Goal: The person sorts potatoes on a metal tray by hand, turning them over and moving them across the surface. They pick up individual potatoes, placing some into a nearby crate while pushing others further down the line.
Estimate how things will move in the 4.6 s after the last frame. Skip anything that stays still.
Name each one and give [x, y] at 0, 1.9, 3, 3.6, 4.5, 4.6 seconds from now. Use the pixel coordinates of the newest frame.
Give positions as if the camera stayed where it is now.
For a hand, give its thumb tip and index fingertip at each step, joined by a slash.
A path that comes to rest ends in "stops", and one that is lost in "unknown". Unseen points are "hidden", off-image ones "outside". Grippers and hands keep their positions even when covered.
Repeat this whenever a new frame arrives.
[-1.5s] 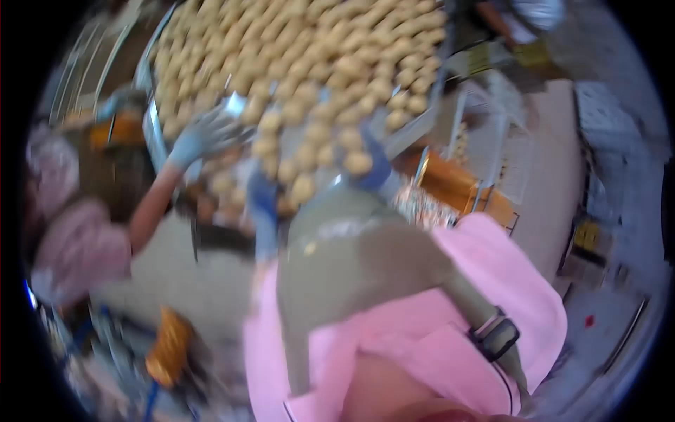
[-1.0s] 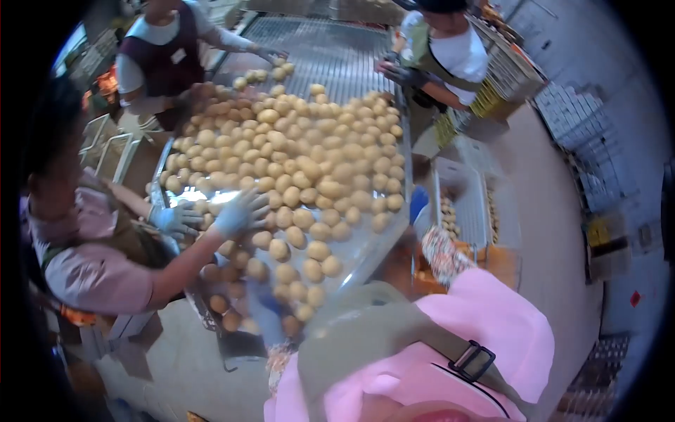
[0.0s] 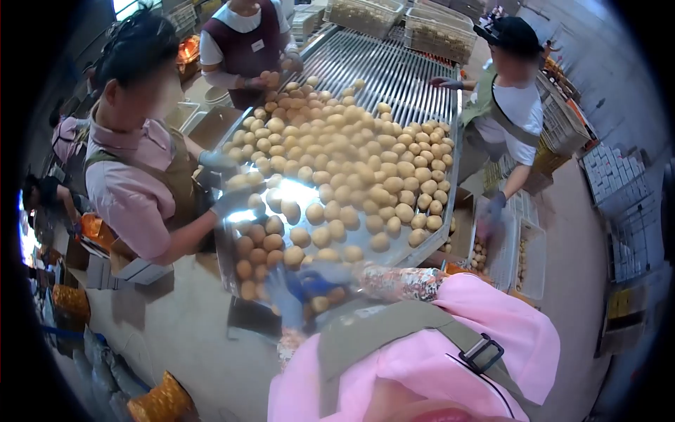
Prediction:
left hand: [298, 289]/[281, 275] [263, 309]/[249, 304] [291, 304]/[274, 297] [272, 296]/[265, 289] [307, 303]/[292, 290] [292, 301]/[280, 292]
right hand: [309, 281]/[300, 278] [307, 242]/[300, 237] [339, 279]/[331, 271] [354, 260]/[345, 249] [354, 286]/[349, 265] [362, 285]/[359, 265]

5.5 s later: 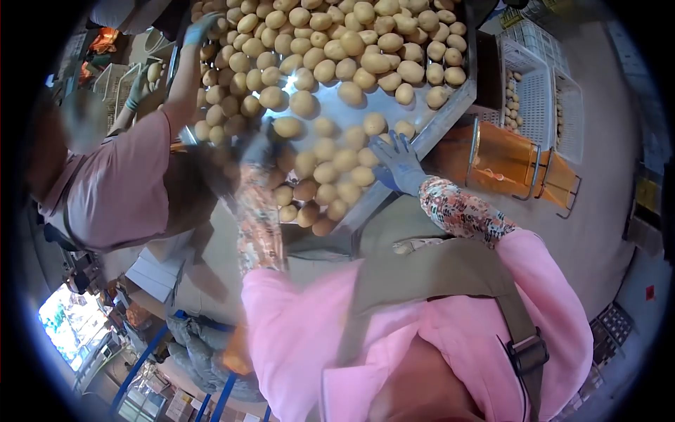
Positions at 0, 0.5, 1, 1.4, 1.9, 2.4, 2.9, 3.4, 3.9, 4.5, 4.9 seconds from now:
large oval yellow potato: hidden [352, 153] [416, 126] [423, 120] [397, 130] [380, 157] [361, 173] [357, 182] [318, 206] hidden hidden
left hand: [274, 129]/[274, 121] [369, 156]/[342, 136] [425, 149]/[401, 114] [427, 140]/[400, 106] [403, 163]/[379, 128] [393, 172]/[361, 151] [369, 188]/[343, 154] [364, 201]/[341, 164] [323, 205]/[300, 203] [311, 218]/[298, 218] [301, 208]/[300, 207]
right hand: [377, 169]/[373, 143] [415, 128]/[414, 108] [426, 145]/[399, 116] [435, 138]/[412, 99] [400, 129]/[373, 123] [381, 146]/[361, 132] [368, 159]/[351, 156] [362, 159]/[356, 168] [366, 148]/[354, 130] [345, 195]/[331, 196] [335, 221]/[322, 218]

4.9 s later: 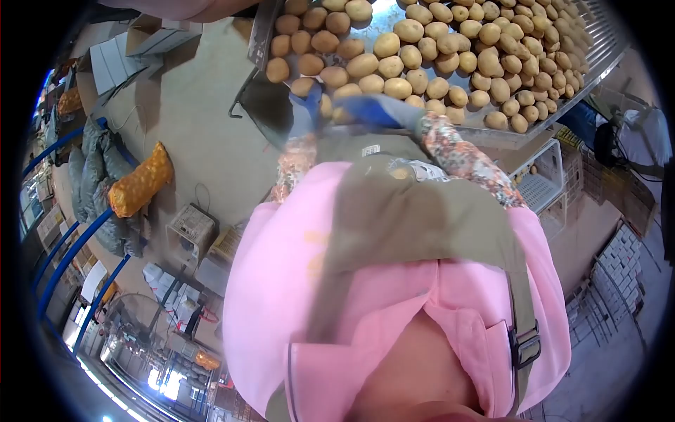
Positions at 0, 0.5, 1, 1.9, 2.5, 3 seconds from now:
left hand: [319, 87]/[316, 86] [344, 106]/[336, 80] [359, 72]/[337, 49] [344, 103]/[333, 81] [322, 109]/[300, 90] [325, 105]/[306, 87]
right hand: [353, 121]/[340, 109] [372, 115]/[360, 106] [366, 115]/[356, 107] [417, 116]/[409, 113] [420, 116]/[411, 109] [434, 95]/[434, 78]

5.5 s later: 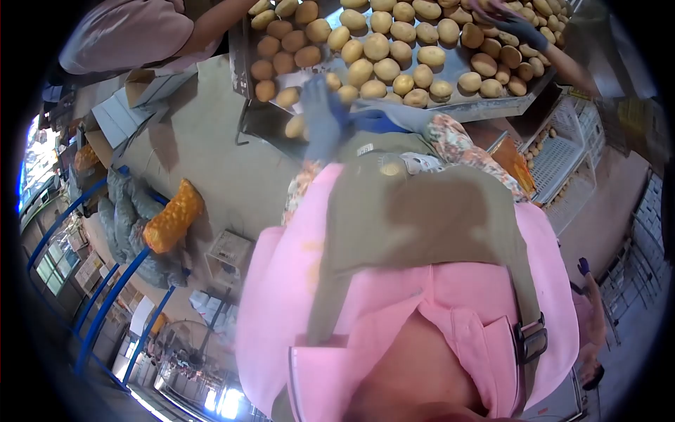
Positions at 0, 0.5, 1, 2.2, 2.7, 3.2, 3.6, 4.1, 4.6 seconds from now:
plump yellow potato: hidden hidden hidden hidden hidden hidden [317, 48] [377, 79] [409, 92]
left hand: [339, 97]/[322, 78] [310, 130]/[287, 116] [314, 143]/[300, 126] [323, 157]/[298, 149] [330, 154]/[309, 147] [326, 42]/[327, 19] [337, 53]/[315, 37] [398, 99]/[369, 51] [429, 116]/[413, 60]
right hand: [372, 115]/[359, 108] [418, 110]/[408, 98] [417, 86]/[410, 66] [385, 84]/[372, 78] [359, 96]/[347, 77] [433, 94]/[429, 83] [436, 88]/[441, 74] [389, 97]/[374, 62] [420, 102]/[407, 71]

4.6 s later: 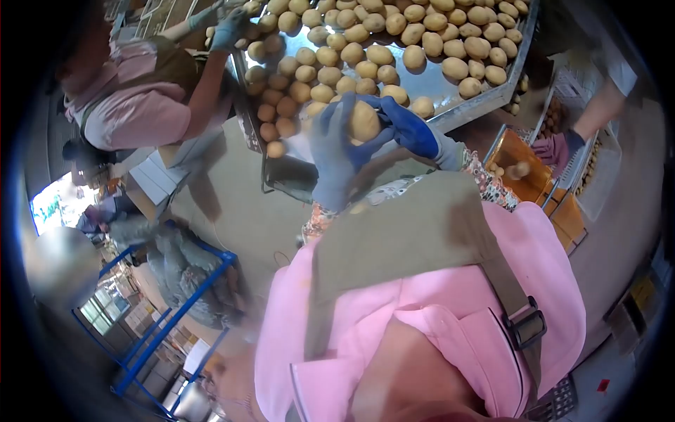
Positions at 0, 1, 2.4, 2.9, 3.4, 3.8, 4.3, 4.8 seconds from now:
oblong yellow potato: hidden hidden [449, 88] [477, 129] hidden hidden hidden hidden
left hand: [389, 135]/[351, 94] [377, 103]/[366, 81] [336, 175]/[326, 155] [334, 153]/[319, 140] [366, 146]/[345, 126] [326, 170]/[310, 165] [315, 113]/[296, 108] [323, 159]/[302, 160]
right hand: [377, 126]/[359, 102] [377, 102]/[375, 90] [441, 98]/[453, 79] [466, 139]/[477, 119] [411, 110]/[403, 95] [406, 89]/[401, 71] [355, 130]/[342, 118] [351, 49]/[349, 37]

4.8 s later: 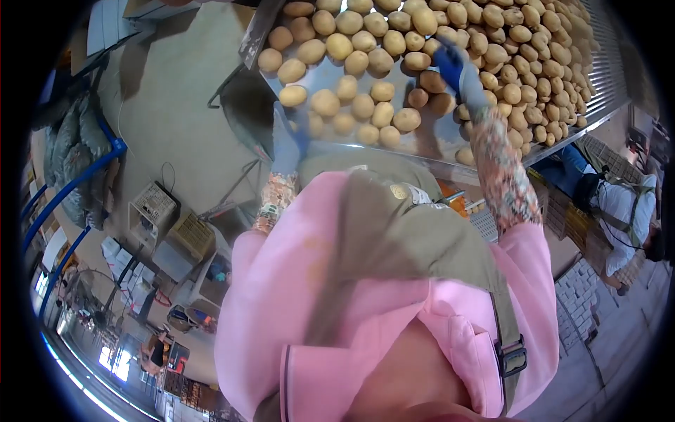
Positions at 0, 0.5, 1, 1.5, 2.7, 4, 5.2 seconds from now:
small yellow potato: [407, 119] [407, 119] [407, 119] [402, 132] [406, 105] hidden hidden
left hand: [305, 116]/[281, 101] [318, 114]/[304, 93] [327, 118]/[321, 95] [318, 116]/[319, 88] [403, 139]/[411, 112] [319, 119]/[303, 94] [330, 51]/[311, 32]
right hand: [434, 58]/[439, 47] [407, 92]/[390, 79] [438, 148]/[444, 131] [405, 142]/[399, 135] [421, 120]/[414, 106] [368, 121]/[360, 103] [353, 113]/[344, 90]

